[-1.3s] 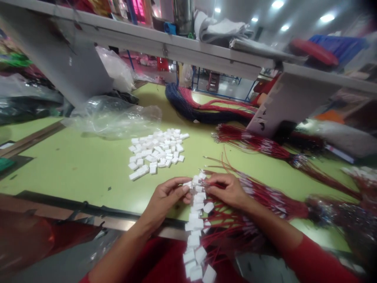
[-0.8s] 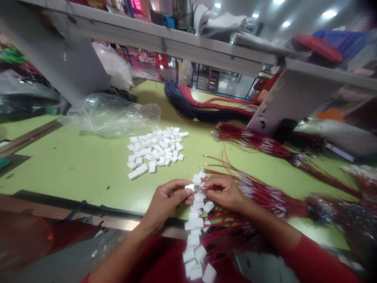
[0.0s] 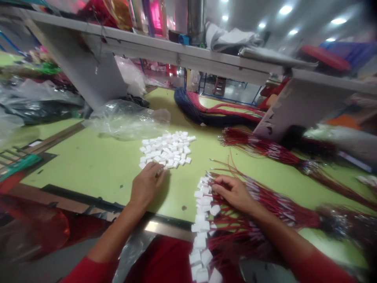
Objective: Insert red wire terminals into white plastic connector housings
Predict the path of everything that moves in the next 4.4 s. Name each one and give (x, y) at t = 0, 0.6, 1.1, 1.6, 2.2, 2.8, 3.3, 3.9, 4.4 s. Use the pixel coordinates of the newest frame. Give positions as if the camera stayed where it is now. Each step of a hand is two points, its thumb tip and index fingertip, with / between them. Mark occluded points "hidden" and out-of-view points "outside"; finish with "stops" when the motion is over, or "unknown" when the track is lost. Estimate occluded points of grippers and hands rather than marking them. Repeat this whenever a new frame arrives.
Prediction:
white connector housing: (161, 170) (199, 184) (203, 191) hidden hidden hidden hidden hidden hidden
white connector housing: hidden hidden hidden (181, 162) (194, 168) (203, 186) (202, 181) (207, 188) hidden
left hand: (168, 170)/(168, 169) (199, 186)/(199, 181) (204, 194)/(203, 187) (183, 164)/(184, 162) (192, 167)/(195, 162) (204, 182)/(206, 181) (204, 178)/(202, 176) (210, 188)/(207, 186) (195, 162)/(192, 162)
right hand: (212, 185)/(212, 189) (211, 189)/(218, 197) (208, 194)/(213, 202) (213, 181)/(213, 182) (215, 179)/(217, 183) (214, 183)/(216, 184) (213, 188)/(218, 191) (212, 190)/(213, 194) (216, 176)/(214, 183)

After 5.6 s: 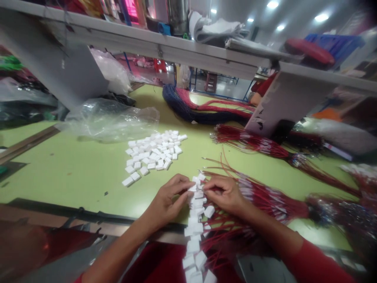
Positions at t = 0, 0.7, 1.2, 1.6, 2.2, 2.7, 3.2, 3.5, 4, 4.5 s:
white connector housing: hidden (164, 162) (194, 184) (200, 190) hidden hidden hidden hidden hidden hidden
left hand: (192, 193)/(202, 185) (170, 166)/(171, 168) (193, 189)/(195, 183) (196, 193)/(203, 188) (201, 185)/(204, 171) (195, 199)/(203, 195) (194, 197)/(202, 194) (194, 196)/(202, 193) (200, 180)/(202, 179) (146, 184)/(131, 151)
right hand: (207, 190)/(203, 193) (205, 184)/(205, 185) (205, 187)/(207, 195) (203, 195)/(207, 201) (222, 175)/(222, 160) (232, 176)/(229, 173) (223, 178)/(225, 175) (220, 177)/(222, 176) (210, 180)/(212, 179) (210, 175)/(213, 179)

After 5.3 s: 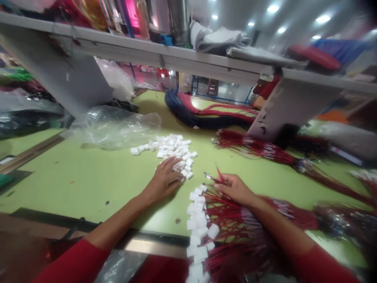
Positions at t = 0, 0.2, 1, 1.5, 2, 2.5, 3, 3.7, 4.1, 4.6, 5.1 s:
white connector housing: hidden (188, 179) (199, 186) (198, 194) hidden hidden hidden hidden hidden hidden hidden
white connector housing: hidden hidden hidden hidden (188, 174) (198, 184) (199, 187) (204, 193) hidden hidden hidden
white connector housing: hidden hidden hidden hidden hidden hidden hidden hidden (183, 174) (198, 182) (197, 181)
left hand: (180, 179)/(183, 179) (188, 182)/(190, 179) (198, 185)/(200, 182) (205, 194)/(203, 192) (191, 176)/(192, 174) (197, 187)/(198, 182) (201, 190)/(201, 184) (201, 191)/(203, 186) (181, 175)/(186, 174) (200, 183)/(200, 179) (201, 177)/(201, 174)
right hand: (213, 185)/(214, 187) (213, 189)/(213, 186) (212, 190)/(215, 194) (210, 194)/(213, 198) (213, 181)/(213, 186) (211, 187)/(216, 189) (213, 184)/(212, 190) (212, 185)/(212, 189) (212, 183)/(214, 187) (212, 185)/(217, 186) (214, 183)/(217, 185)

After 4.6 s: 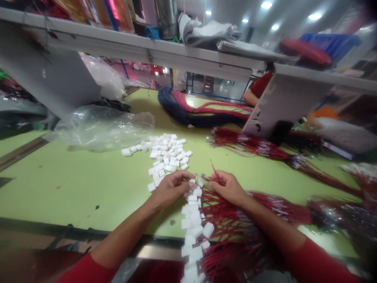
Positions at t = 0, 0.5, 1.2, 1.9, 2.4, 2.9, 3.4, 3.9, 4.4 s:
white connector housing: (192, 182) (192, 181) (196, 183) (198, 186) (196, 184) (200, 187) hidden hidden hidden
white connector housing: hidden hidden hidden hidden hidden hidden (183, 168) (192, 172) (196, 177)
left hand: (195, 183)/(195, 179) (195, 177)/(195, 174) (195, 179)/(194, 181) (196, 185)/(196, 186) (195, 181)/(194, 183) (200, 186)/(199, 188) (189, 173)/(189, 173) (191, 171)/(195, 166) (196, 175)/(194, 172)
right hand: (207, 184)/(212, 185) (208, 182)/(211, 184) (206, 186)/(212, 189) (207, 183)/(212, 187) (207, 183)/(212, 190) (205, 186)/(211, 193) (209, 176)/(212, 183) (209, 178)/(214, 181) (210, 180)/(211, 186)

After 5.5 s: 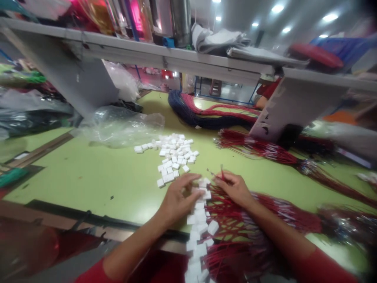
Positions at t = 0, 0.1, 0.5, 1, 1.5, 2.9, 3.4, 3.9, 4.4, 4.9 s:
white connector housing: hidden hidden hidden (194, 164) (198, 179) hidden hidden hidden hidden hidden
white connector housing: hidden hidden hidden hidden hidden (188, 166) (201, 177) (201, 181) (204, 184) hidden
left hand: (197, 189)/(196, 176) (171, 184)/(168, 167) (179, 173)/(182, 166) (193, 166)/(198, 166) (195, 177)/(200, 175) (188, 167)/(191, 168) (202, 179)/(206, 175) (201, 183)/(207, 179) (205, 186)/(210, 184) (199, 162)/(203, 163)

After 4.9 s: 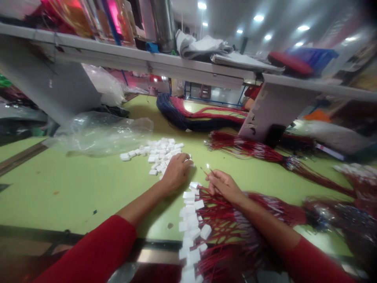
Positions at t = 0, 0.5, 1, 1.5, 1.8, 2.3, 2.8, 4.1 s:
white connector housing: (190, 161) (191, 181) (198, 188) hidden hidden hidden hidden hidden
white connector housing: hidden hidden hidden (172, 174) (174, 167) (186, 175) (193, 180) hidden
left hand: (190, 165)/(195, 166) (193, 184)/(194, 179) (199, 189)/(202, 186) (174, 176)/(174, 170) (174, 173)/(175, 179) (182, 172)/(187, 169) (192, 179)/(194, 176) (180, 193)/(179, 185)
right hand: (208, 177)/(207, 181) (204, 183)/(204, 188) (204, 190)/(205, 194) (203, 184)/(207, 184) (205, 181)/(207, 184) (206, 181)/(208, 190) (206, 182)/(209, 194) (275, 245)/(259, 193)

